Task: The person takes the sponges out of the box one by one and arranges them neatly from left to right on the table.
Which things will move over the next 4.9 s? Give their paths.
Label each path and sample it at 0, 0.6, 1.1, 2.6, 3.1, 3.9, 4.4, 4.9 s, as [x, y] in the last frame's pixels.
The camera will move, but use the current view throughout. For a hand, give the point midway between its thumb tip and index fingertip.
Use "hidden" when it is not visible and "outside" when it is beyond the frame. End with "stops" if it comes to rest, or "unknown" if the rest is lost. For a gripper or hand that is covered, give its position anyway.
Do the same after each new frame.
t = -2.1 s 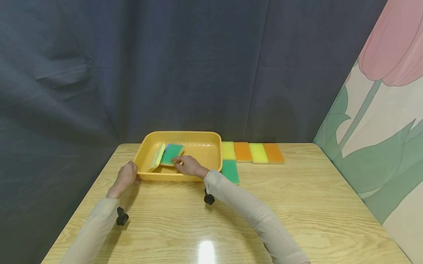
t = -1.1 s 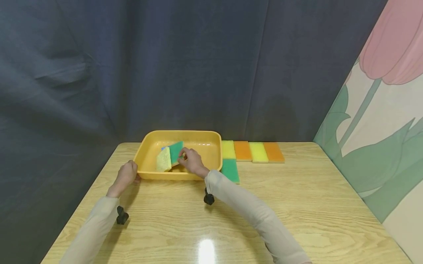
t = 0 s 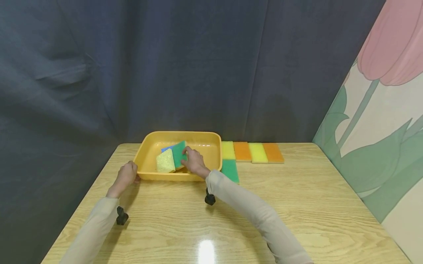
green scouring sponge: [179, 155] [184, 154] [191, 150] [231, 145] [244, 155] [249, 168] [249, 171] [249, 172]
right hand: [186, 157] [190, 156] [198, 152] [239, 150] [253, 158] [257, 165] [256, 168] [256, 170]

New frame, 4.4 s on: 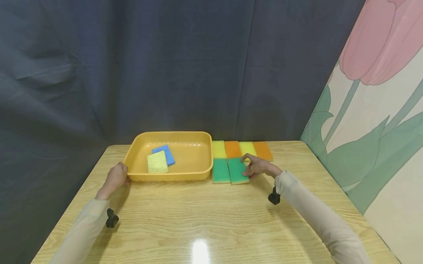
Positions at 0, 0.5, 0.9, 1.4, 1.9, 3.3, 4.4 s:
right hand: [247, 167] [247, 168] [246, 169] [246, 168] [244, 158] [219, 144] [200, 151]

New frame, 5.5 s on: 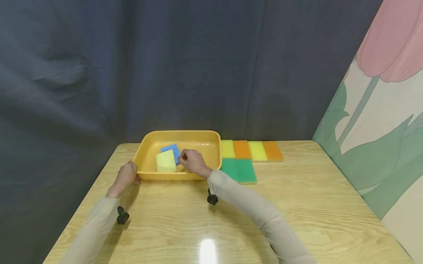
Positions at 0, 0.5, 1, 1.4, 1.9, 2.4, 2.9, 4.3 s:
right hand: [184, 160] [180, 162] [179, 165] [178, 168] [178, 169] [177, 169] [180, 166] [177, 160]

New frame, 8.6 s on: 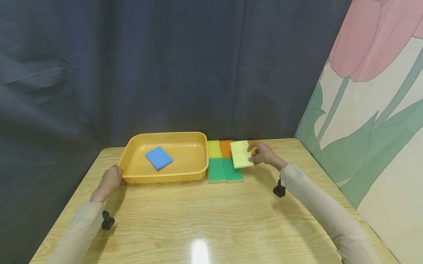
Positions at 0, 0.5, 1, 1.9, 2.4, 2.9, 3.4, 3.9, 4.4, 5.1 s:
pale yellow sponge: [241, 154] [249, 162] [252, 169] stops
right hand: [253, 156] [261, 163] [264, 169] [264, 173] [263, 172] [256, 156] [238, 151] [224, 150] [213, 150] [198, 154]

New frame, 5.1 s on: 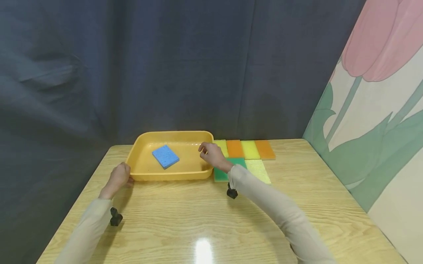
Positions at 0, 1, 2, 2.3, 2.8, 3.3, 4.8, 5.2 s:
right hand: [205, 153] [189, 158] [180, 157] [179, 159] [178, 162] [181, 162] [185, 162] [185, 160]

